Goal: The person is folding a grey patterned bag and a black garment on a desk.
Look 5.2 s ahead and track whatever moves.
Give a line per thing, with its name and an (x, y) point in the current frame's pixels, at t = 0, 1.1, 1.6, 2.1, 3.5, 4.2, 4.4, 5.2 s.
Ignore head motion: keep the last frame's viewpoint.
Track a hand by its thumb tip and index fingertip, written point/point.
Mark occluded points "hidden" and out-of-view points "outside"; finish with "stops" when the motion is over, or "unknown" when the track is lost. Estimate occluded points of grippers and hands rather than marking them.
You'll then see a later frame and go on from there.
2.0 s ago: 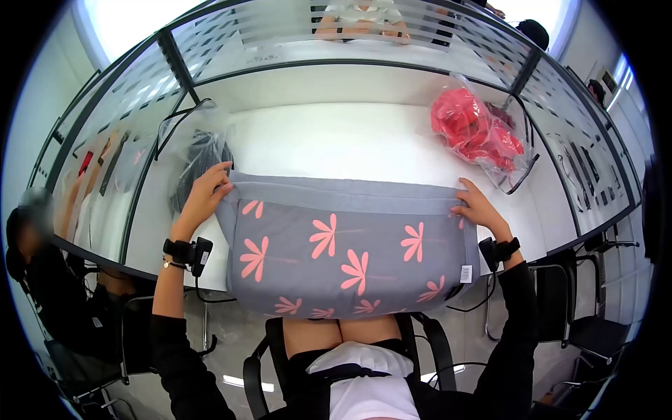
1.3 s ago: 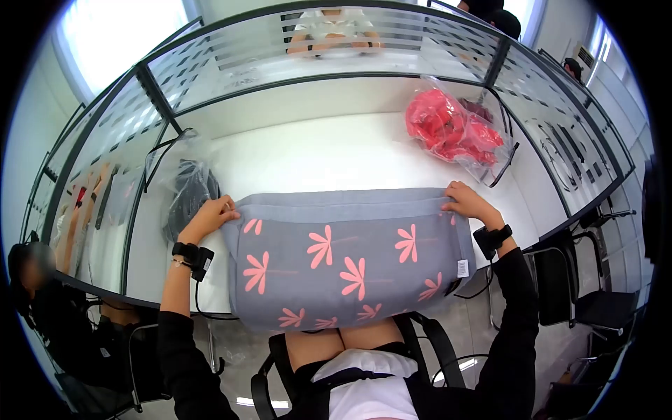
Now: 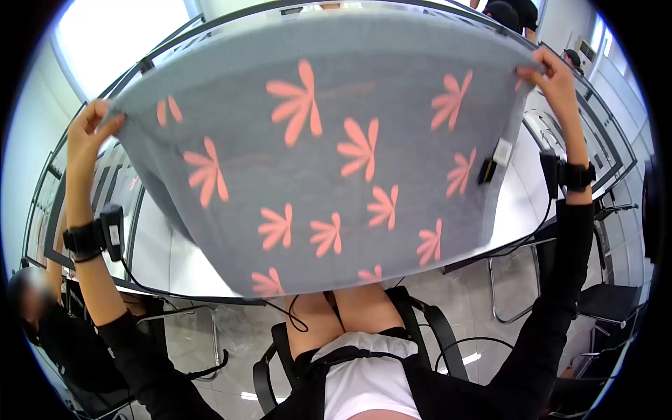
grey fabric with pink flowers: (334, 157) (304, 139) (344, 177) (340, 186) (330, 196) (322, 193) (316, 188) (327, 194)
left hand: (120, 119)/(111, 124) (28, 127)/(35, 104) (199, 130)/(194, 125) (249, 264)/(252, 256) (245, 306)/(247, 282) (265, 320)/(256, 292) (251, 310)/(257, 286) (364, 304)/(371, 285)
right hand: (520, 70)/(528, 71) (587, 73)/(580, 49) (431, 70)/(427, 57) (470, 198)/(469, 187) (441, 217)/(447, 201) (415, 215)/(410, 173) (407, 204)/(398, 164) (411, 278)/(381, 236)

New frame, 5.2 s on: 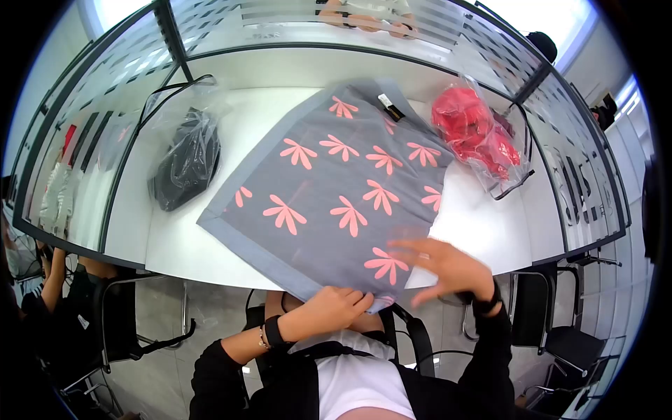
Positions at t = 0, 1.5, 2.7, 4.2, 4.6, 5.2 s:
grey fabric with pink flowers: (338, 189) (352, 243) (346, 230) (343, 199) (342, 201) (345, 207)
left hand: (356, 314)/(368, 296) (208, 302)/(210, 295) (234, 171)/(232, 162) (257, 144)/(254, 139) (260, 150)/(261, 140) (259, 142)/(262, 141)
right hand: (414, 300)/(395, 253) (421, 325)/(414, 319) (461, 182)/(454, 181) (425, 152)/(425, 151) stops

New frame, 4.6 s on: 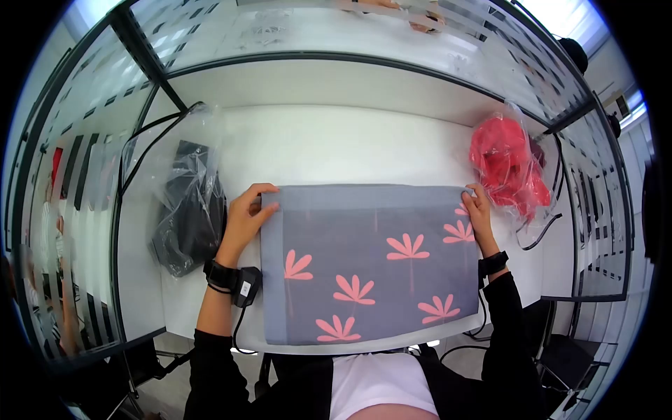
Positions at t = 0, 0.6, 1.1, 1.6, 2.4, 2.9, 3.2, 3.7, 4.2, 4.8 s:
grey fabric with pink flowers: (373, 265) (375, 267) (376, 261) (376, 260) (375, 261) (376, 261) (376, 259) (352, 283) (357, 276) (371, 263)
white striped garment: hidden hidden hidden hidden (197, 213) (197, 213) (197, 213) (197, 213) (204, 231) (562, 195)
left hand: (276, 208)/(275, 194) (274, 198)/(276, 195) (275, 202)/(274, 194) (272, 199)/(266, 184) (264, 195)/(262, 183) (263, 207)/(258, 194) (258, 226)/(254, 212) (259, 230)/(252, 216) (265, 224)/(259, 208) (286, 210)/(280, 188)
right hand: (463, 195)/(464, 189) (461, 193)/(461, 191) (461, 191)/(461, 186) (465, 200)/(464, 190) (472, 194)/(465, 195) (467, 196)/(464, 194) (463, 200)/(464, 194) (227, 295)/(157, 276) (223, 259)/(183, 245) (573, 219)/(583, 188)

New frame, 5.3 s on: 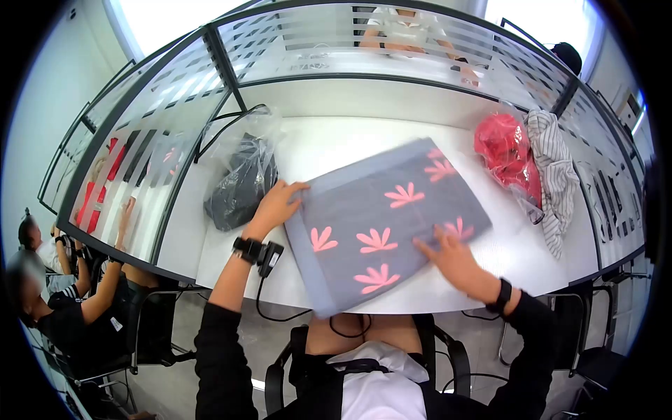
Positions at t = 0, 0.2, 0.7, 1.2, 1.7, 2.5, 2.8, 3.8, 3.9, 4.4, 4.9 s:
grey fabric with pink flowers: (383, 223) (391, 204) (394, 213) (400, 263) (390, 223) (387, 235) (380, 255) (194, 336) (155, 358) (158, 201) (158, 202)
left hand: (299, 203)/(305, 187) (319, 290)/(320, 268) (354, 303)/(377, 289) (328, 331)/(329, 313) (318, 202)/(305, 181) (352, 300)/(356, 259) (335, 323)/(358, 291) (156, 394)/(165, 362) (151, 411)/(143, 382) (170, 272)/(163, 256) (168, 258)/(167, 252)
right hand: (439, 253)/(417, 237) (470, 208)/(452, 187) (467, 309)/(458, 262) (482, 328)/(480, 315) (457, 208)/(464, 198) (427, 295)/(436, 248) (421, 319)/(432, 263) (396, 316)/(390, 308) (386, 324)/(380, 315) (402, 323)/(394, 316) (400, 291)/(392, 284)

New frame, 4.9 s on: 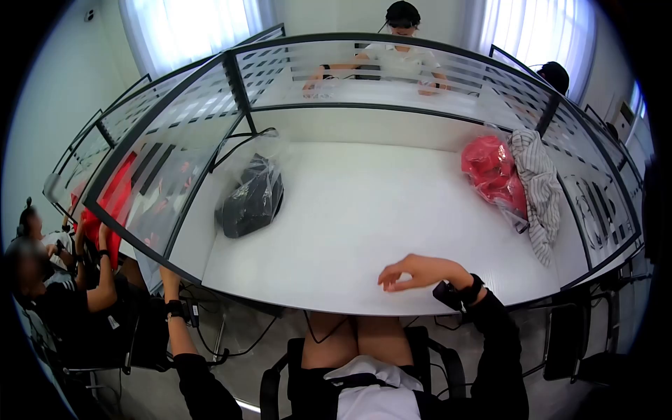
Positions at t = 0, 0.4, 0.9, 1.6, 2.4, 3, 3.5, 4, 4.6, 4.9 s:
grey fabric with pink flowers: (168, 210) (169, 200) (171, 187) stops
clear plastic bag with black zipper: (250, 187) (250, 187) (254, 185) (361, 210) (359, 213) (358, 210) (308, 169) (313, 154) (268, 128) (105, 61)
black long-sleeved garment: (251, 198) (251, 198) (260, 191) (343, 221) (338, 214) (330, 207) (442, 177) (430, 198) stops
left hand: (175, 262)/(174, 256) (171, 258)/(169, 251) (271, 197)/(248, 190) (309, 214)/(289, 185) (310, 231)/(310, 193) (324, 225)/(316, 194) (260, 191)/(249, 189) (303, 203)/(316, 183) (263, 149)/(267, 142) (118, 78)/(120, 68)
right hand: (391, 288)/(384, 284) (392, 203)/(386, 207) (395, 196)/(389, 201) (447, 180)/(437, 181) (367, 242)/(358, 211) (344, 226)/(332, 194) (461, 196)/(450, 188) (441, 203)/(444, 190) unknown

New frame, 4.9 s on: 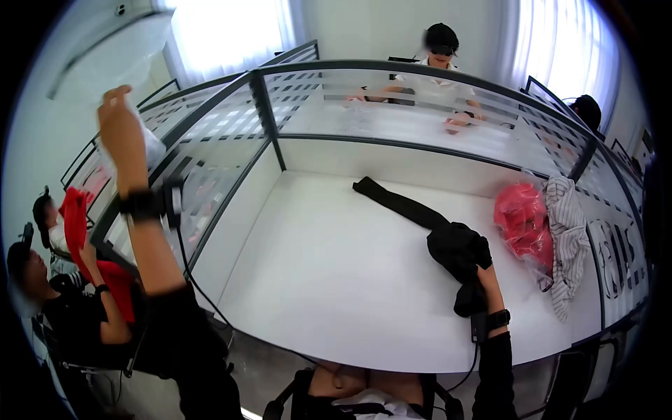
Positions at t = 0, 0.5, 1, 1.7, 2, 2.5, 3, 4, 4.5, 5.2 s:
clear plastic bag with black zipper: (118, 73) (196, 192) (196, 192) (196, 192) (196, 192) hidden hidden hidden hidden hidden
black long-sleeved garment: (458, 250) (456, 250) (431, 259) (425, 252) (426, 255) (434, 260) (435, 252) (415, 248) (424, 245) (426, 267)
left hand: (127, 100)/(130, 88) (347, 225)/(344, 209) (352, 240)/(352, 234) (348, 248)/(344, 237) (337, 270)/(330, 252) (359, 303)/(358, 272) (347, 254)/(356, 243) (344, 263)/(346, 232) (355, 297)/(361, 272) (394, 279)/(408, 264)

